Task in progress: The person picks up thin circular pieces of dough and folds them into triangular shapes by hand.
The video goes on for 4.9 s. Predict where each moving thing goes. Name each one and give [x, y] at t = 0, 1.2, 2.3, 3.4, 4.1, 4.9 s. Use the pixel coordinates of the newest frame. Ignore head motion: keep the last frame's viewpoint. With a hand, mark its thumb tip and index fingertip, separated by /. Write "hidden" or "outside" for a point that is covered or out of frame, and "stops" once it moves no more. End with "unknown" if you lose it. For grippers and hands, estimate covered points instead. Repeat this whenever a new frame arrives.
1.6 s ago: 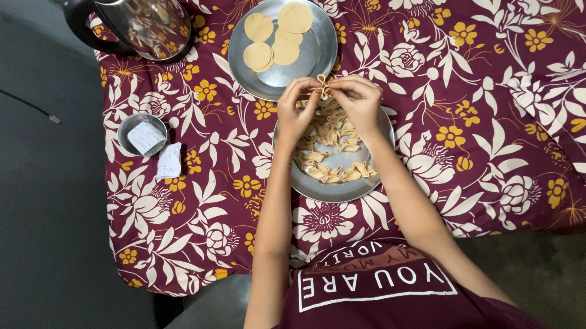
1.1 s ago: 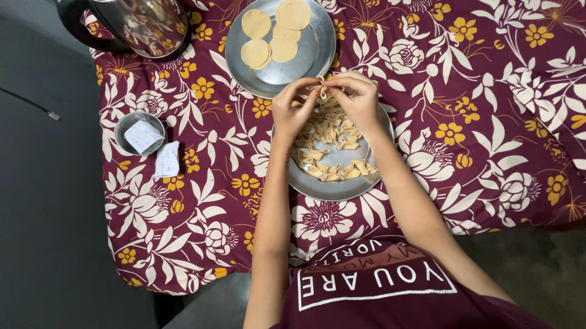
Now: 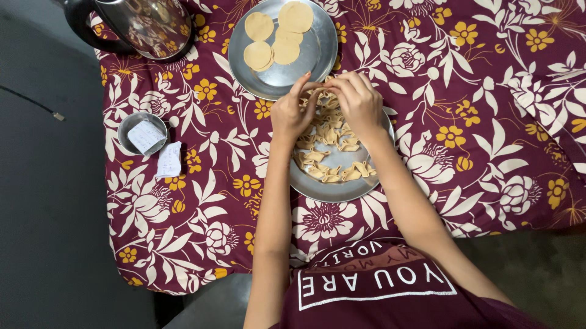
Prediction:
folded dough piece: [324, 88] [307, 107] stops
left hand: [316, 91]/[304, 72] [264, 82]/[301, 54] [255, 91]/[280, 60] [257, 88]/[284, 55] stops
right hand: [332, 88]/[331, 84] [318, 103]/[314, 101] [315, 104]/[308, 93] [308, 113]/[309, 93] [312, 108]/[310, 101] [307, 110]/[305, 93]

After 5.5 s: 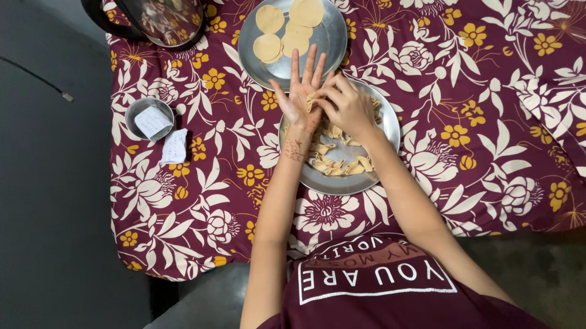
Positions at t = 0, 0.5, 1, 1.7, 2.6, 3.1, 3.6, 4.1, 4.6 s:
folded dough piece: [311, 101] [337, 80] [342, 84] [302, 128] [298, 159] [298, 129] [313, 107] [310, 104] [313, 100]
left hand: [266, 78]/[296, 48] [245, 80]/[269, 47] [234, 83]/[256, 48] [217, 82]/[234, 48] [220, 80]/[236, 48] [250, 67]/[269, 56] [293, 70]/[297, 63] [296, 70]/[300, 62] [301, 73]/[302, 65]
right hand: [319, 102]/[318, 97] [341, 79]/[345, 76] [348, 83]/[350, 79] [303, 128]/[301, 125] [301, 157]/[298, 158] [305, 130]/[301, 127] [317, 108]/[312, 103] [319, 106]/[312, 102] [320, 102]/[315, 98]

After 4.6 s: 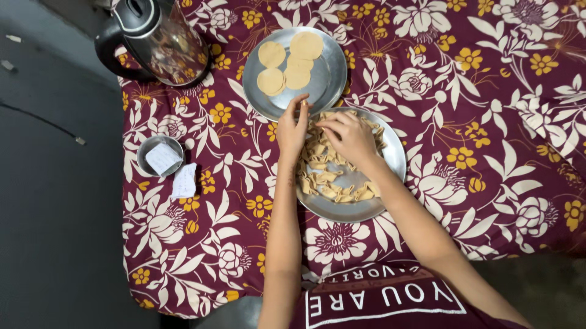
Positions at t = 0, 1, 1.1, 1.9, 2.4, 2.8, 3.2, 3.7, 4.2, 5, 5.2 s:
thin round dough piece: [297, 77] [297, 77] [297, 77] [301, 79] [301, 79] [299, 84] [314, 115] [322, 117] [322, 121] [327, 114] [323, 110]
left hand: [305, 102]/[306, 95] [299, 104]/[298, 97] [299, 106]/[297, 97] [299, 105]/[298, 101] [299, 103]/[298, 100] [296, 105]/[294, 101] [295, 99]/[298, 90] [316, 107]/[315, 101] [321, 110]/[319, 100] [319, 109]/[319, 104] [314, 105]/[314, 101]
right hand: [324, 129]/[319, 125] [327, 123]/[323, 115] [330, 123]/[326, 117] [304, 79]/[299, 67] [302, 73]/[302, 71] [303, 79]/[305, 78] [321, 107]/[318, 101] [333, 109]/[330, 97] [329, 113]/[327, 108] [337, 107]/[337, 93] [333, 109]/[335, 90]

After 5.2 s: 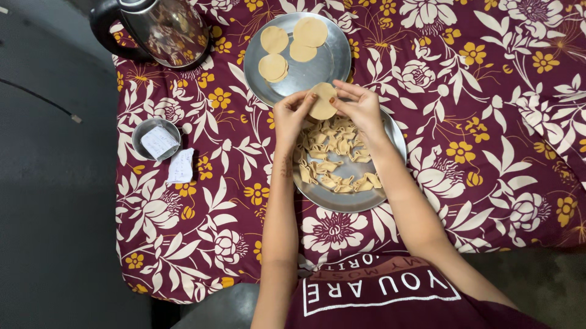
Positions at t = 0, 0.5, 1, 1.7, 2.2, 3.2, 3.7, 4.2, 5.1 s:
left hand: [313, 96]/[314, 92] [314, 96]/[313, 90] [319, 98]/[319, 91] [315, 101]/[312, 95] [313, 98]/[314, 94] [324, 110]/[324, 100] [318, 99]/[314, 93] [316, 98]/[312, 84] [315, 101]/[314, 93]
right hand: [333, 101]/[335, 81] [333, 99]/[334, 89] [332, 106]/[331, 91] [334, 103]/[332, 95] [331, 104]/[331, 93] [339, 93]/[334, 87] [338, 92]/[327, 89] [333, 94]/[327, 87] [336, 95]/[333, 88]

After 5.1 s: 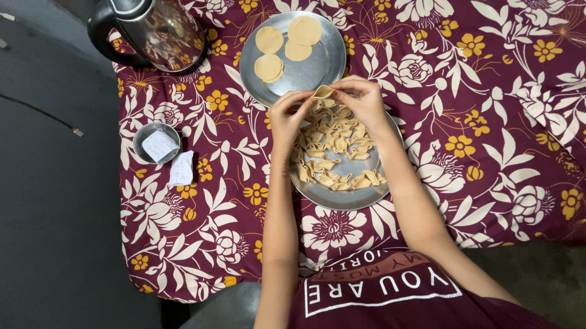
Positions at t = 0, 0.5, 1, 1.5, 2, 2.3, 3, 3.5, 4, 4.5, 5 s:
thin round dough piece: [322, 95] [323, 95] [325, 95] [323, 95] [325, 98] [323, 96] [324, 95] [323, 98] [313, 111] [310, 114] [310, 117]
left hand: [312, 99]/[311, 92] [312, 98]/[312, 88] [317, 99]/[316, 88] [318, 100]/[312, 82] [319, 101]/[313, 82] [319, 101]/[314, 82] [319, 98]/[313, 81] [279, 92]/[282, 68] [271, 96]/[303, 69] [270, 96]/[302, 69] [268, 100]/[298, 71]
right hand: [334, 92]/[331, 86] [333, 95]/[331, 87] [333, 96]/[330, 89] [330, 98]/[328, 91] [329, 97]/[326, 87] [331, 99]/[323, 89] [332, 95]/[329, 89] [331, 96]/[330, 93] [320, 112]/[320, 108] [319, 112]/[318, 108] [320, 115]/[315, 109]

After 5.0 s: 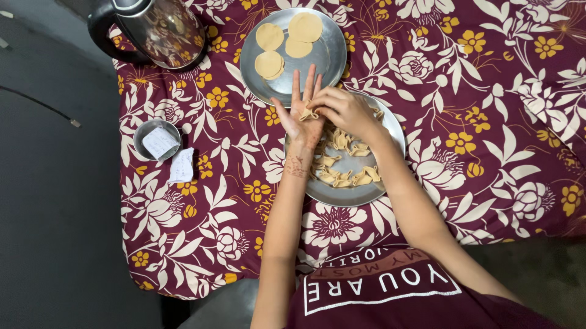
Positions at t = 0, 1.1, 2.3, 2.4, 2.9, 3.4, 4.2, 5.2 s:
right hand: [319, 113]/[313, 106] [309, 120]/[307, 102] [310, 111]/[313, 103] [310, 113]/[313, 105] [307, 116]/[309, 103] [310, 113]/[311, 107] stops

